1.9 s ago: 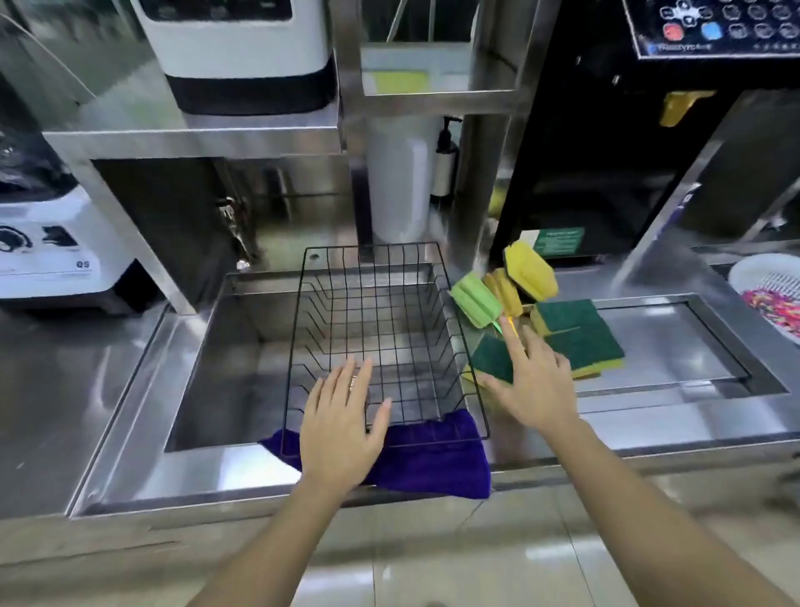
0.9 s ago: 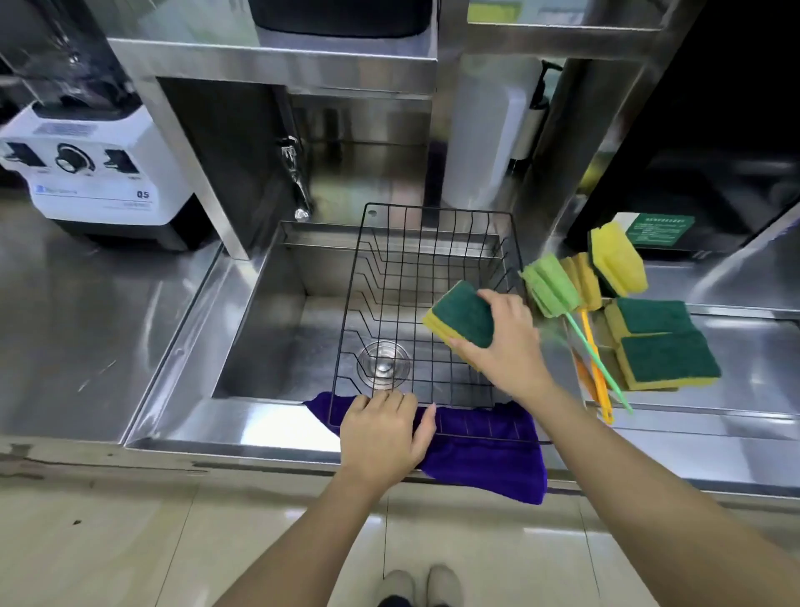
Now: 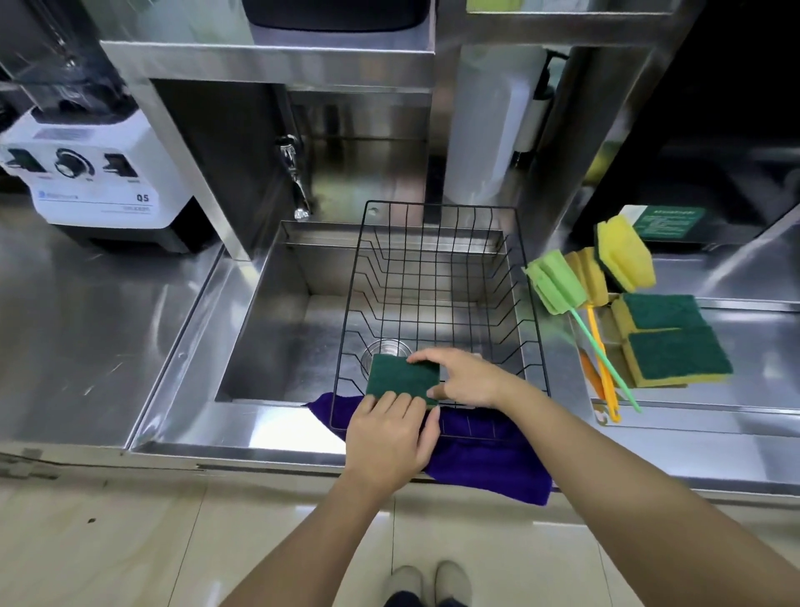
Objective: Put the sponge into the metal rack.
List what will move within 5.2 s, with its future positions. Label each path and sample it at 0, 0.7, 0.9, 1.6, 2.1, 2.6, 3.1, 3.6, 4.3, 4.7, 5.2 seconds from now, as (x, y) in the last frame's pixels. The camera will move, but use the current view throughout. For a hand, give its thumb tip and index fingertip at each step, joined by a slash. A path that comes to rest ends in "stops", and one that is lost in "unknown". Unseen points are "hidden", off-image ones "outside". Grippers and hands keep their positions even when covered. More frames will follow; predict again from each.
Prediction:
green and yellow sponge: (676, 357) (677, 349) (673, 357) (646, 292) (440, 305) (408, 331) stops
green and yellow sponge: (658, 313) (658, 313) (658, 313) (658, 313) (658, 313) (658, 313) (658, 313) (658, 313) (655, 321) (718, 288) (636, 206)
left hand: (431, 400)/(412, 416) (524, 420)/(492, 420) (527, 421)/(493, 422) (518, 413)/(486, 420) (437, 401)/(411, 415) (434, 400)/(412, 415) (437, 402)/(418, 402) (540, 422)/(501, 419) (542, 409)/(509, 420) (543, 408)/(507, 419) (486, 393)/(460, 415)
right hand: (426, 392)/(406, 358) (640, 339)/(712, 324) (654, 356)/(738, 351) (681, 279)/(707, 290) (460, 294)/(482, 295) (427, 325)/(442, 324) (426, 335)/(445, 327) (530, 297)/(526, 297) (640, 309)/(674, 328) (706, 275)/(749, 286) (645, 200)/(657, 216)

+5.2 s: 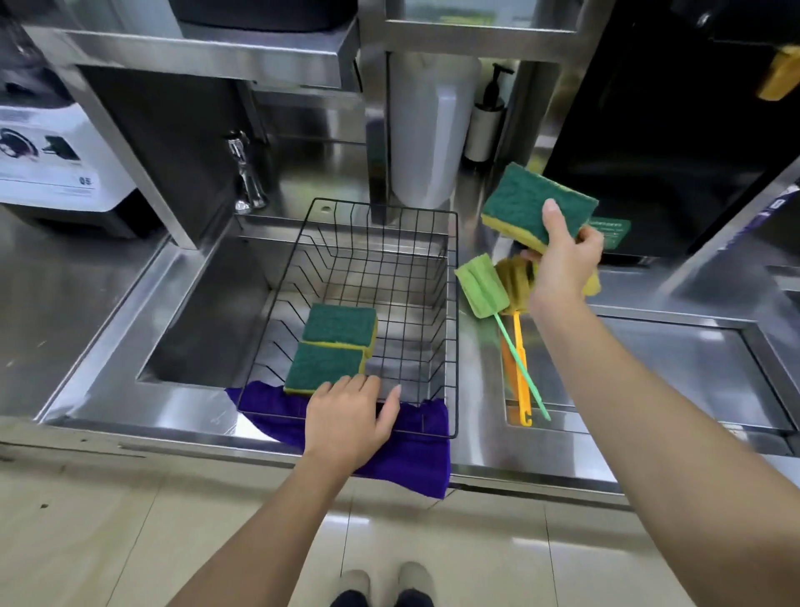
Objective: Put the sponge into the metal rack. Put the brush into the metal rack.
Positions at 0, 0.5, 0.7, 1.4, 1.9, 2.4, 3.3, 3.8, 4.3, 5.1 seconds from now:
green and yellow sponge: (538, 210) (370, 267) (360, 277) (350, 289) stops
dark green and yellow sponge: (588, 283) (588, 283) (588, 283) (588, 283) (588, 283) (558, 261) (513, 195) (395, 224) (354, 249) (352, 253)
left hand: (393, 384)/(369, 406) (349, 379)/(328, 401) (349, 382)/(328, 402) (348, 384)/(334, 394) (449, 402)/(421, 402) (462, 410)/(434, 417) (445, 395)/(418, 408) (371, 384)/(347, 403) (373, 386)/(349, 401) (377, 392)/(353, 405)
right hand: (546, 205)/(562, 222) (378, 265)/(388, 269) (370, 270)/(385, 278) (358, 291)/(382, 288) (435, 254)/(429, 251) (538, 307)/(571, 265) (520, 213)/(564, 189) (403, 240)/(415, 240) (372, 255)/(383, 258) (390, 244)/(385, 251)

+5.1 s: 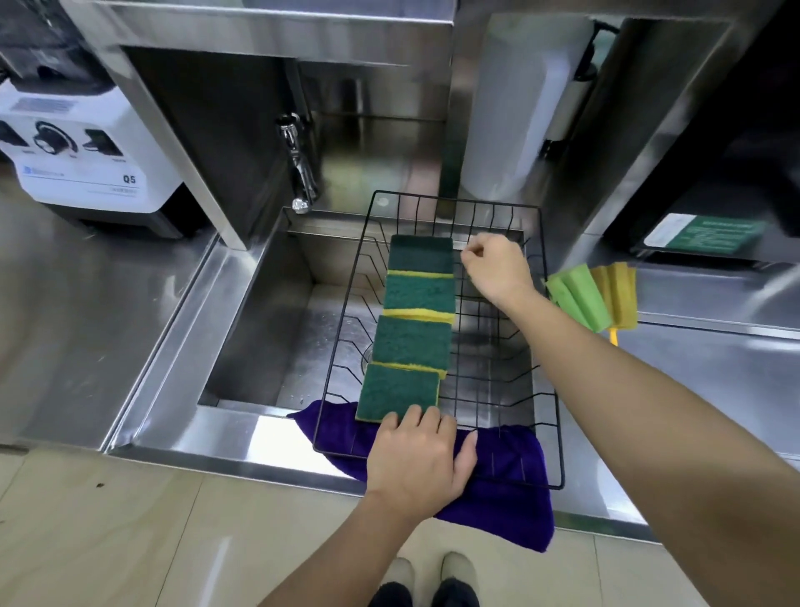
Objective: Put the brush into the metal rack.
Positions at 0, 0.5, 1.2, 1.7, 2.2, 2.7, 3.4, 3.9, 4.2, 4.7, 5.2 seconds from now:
green sponge brush: (581, 303) (581, 303) (613, 336) (570, 298) (483, 324) (466, 333) stops
yellow sponge brush with orange handle: (614, 333) (614, 333) (614, 333) (614, 333) (614, 333) (614, 333) (621, 356) (632, 339) (617, 272) (495, 331) (499, 338)
left hand: (466, 427)/(436, 438) (521, 446)/(481, 448) (520, 447)/(478, 452) (515, 436)/(482, 422) (487, 442)/(454, 450) (484, 442)/(456, 451) (559, 469)/(516, 433) (563, 477)/(518, 436) (557, 463)/(513, 437) (516, 451)/(482, 458) (513, 451)/(482, 459)
right hand: (469, 249)/(461, 256) (599, 295)/(614, 287) (615, 340)/(619, 345) (559, 283)/(564, 301) (478, 314)/(482, 319) (453, 357)/(458, 343) (619, 342)/(637, 337) (609, 336)/(615, 359) (587, 271)/(588, 287) (482, 346)/(488, 352) (495, 360)/(494, 374)

